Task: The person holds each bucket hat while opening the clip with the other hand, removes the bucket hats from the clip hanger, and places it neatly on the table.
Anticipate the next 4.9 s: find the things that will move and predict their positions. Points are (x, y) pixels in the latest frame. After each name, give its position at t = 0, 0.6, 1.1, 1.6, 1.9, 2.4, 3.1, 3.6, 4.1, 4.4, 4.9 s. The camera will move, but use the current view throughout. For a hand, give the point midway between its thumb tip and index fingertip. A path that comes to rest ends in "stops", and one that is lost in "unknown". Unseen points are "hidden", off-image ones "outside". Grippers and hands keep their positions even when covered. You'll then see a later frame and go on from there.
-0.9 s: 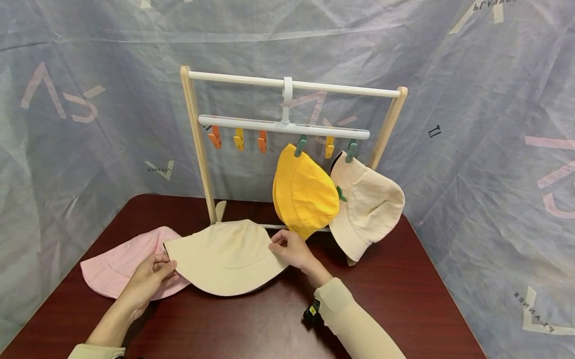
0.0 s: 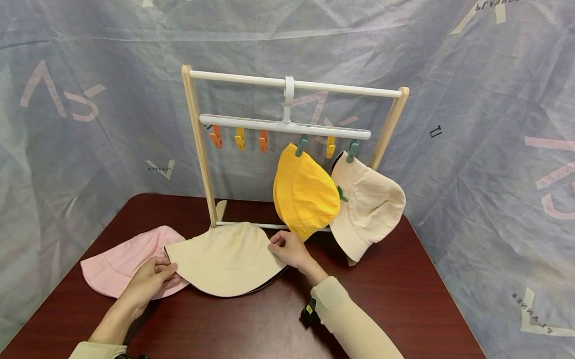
left hand: (175, 266) (174, 268) (174, 269) (174, 270) (173, 269) (173, 267) (172, 267) (170, 258) (177, 244) (182, 237) (192, 224)
right hand: (270, 246) (270, 248) (271, 249) (271, 250) (271, 250) (273, 248) (277, 242) (281, 237) (289, 224) (293, 217) (301, 206)

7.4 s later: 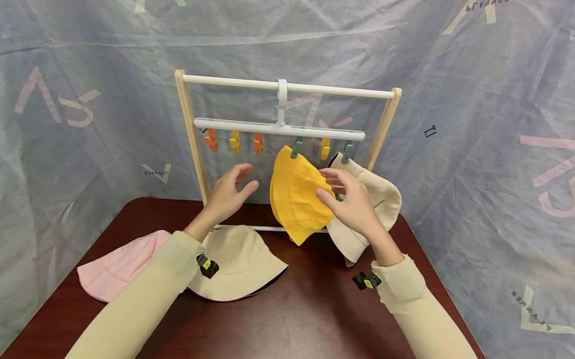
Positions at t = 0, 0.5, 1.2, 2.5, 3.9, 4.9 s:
left hand: (256, 174) (265, 169) (274, 165) (278, 161) (277, 164) (277, 167)
right hand: (319, 182) (320, 181) (320, 180) (323, 179) (319, 172) (313, 163)

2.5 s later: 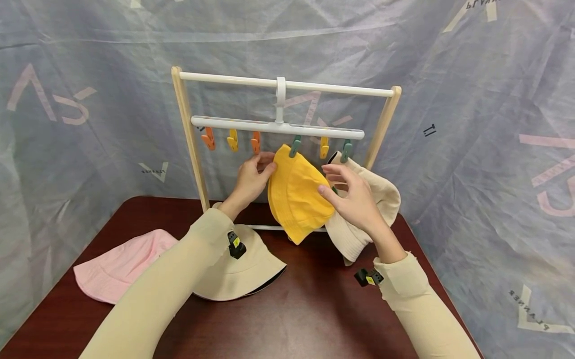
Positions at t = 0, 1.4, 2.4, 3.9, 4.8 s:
right hand: (321, 178) (317, 171) (312, 162) (298, 141) (300, 139)

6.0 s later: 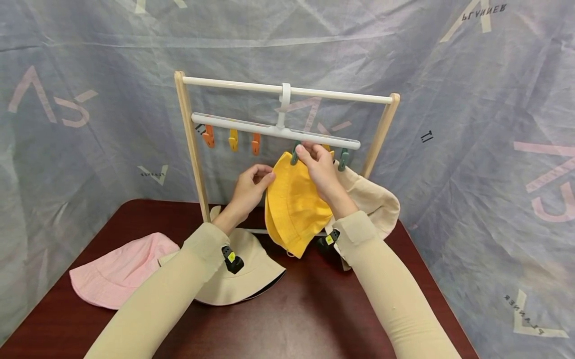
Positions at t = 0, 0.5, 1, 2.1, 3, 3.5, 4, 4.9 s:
left hand: (275, 172) (275, 173) (276, 174) (274, 176) (271, 180) (270, 182) (268, 183) (265, 185)

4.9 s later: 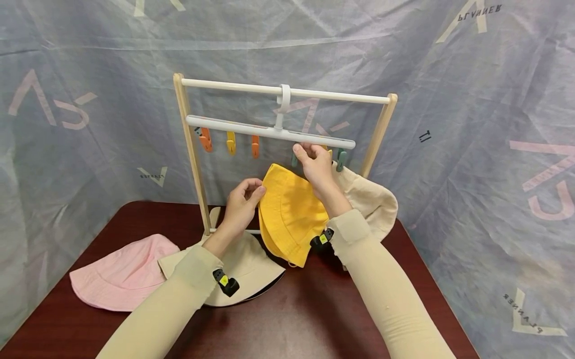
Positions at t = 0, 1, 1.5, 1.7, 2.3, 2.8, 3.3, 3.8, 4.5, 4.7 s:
right hand: (297, 144) (300, 145) (301, 146) (301, 146) (304, 158) (317, 173) (338, 185) (342, 199) (339, 209) (335, 213)

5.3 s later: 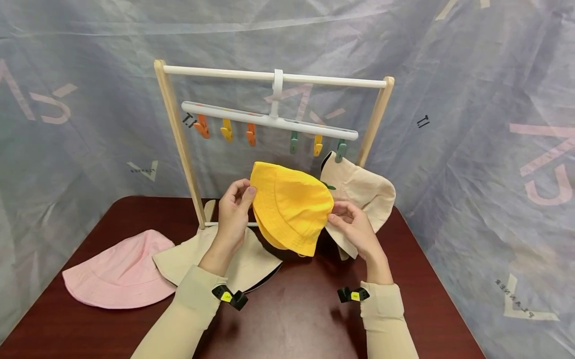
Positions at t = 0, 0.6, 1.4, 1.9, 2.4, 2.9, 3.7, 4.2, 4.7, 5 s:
yellow bucket hat: (290, 208) (290, 208) (289, 212) (288, 219) (288, 226) (288, 234) (294, 241) (298, 244) (301, 246) (303, 248)
left hand: (255, 186) (253, 185) (250, 192) (248, 202) (246, 215) (245, 228) (248, 242) (253, 248) (259, 254) (261, 257)
right hand: (330, 212) (329, 216) (331, 218) (331, 219) (329, 221) (328, 224) (330, 225) stops

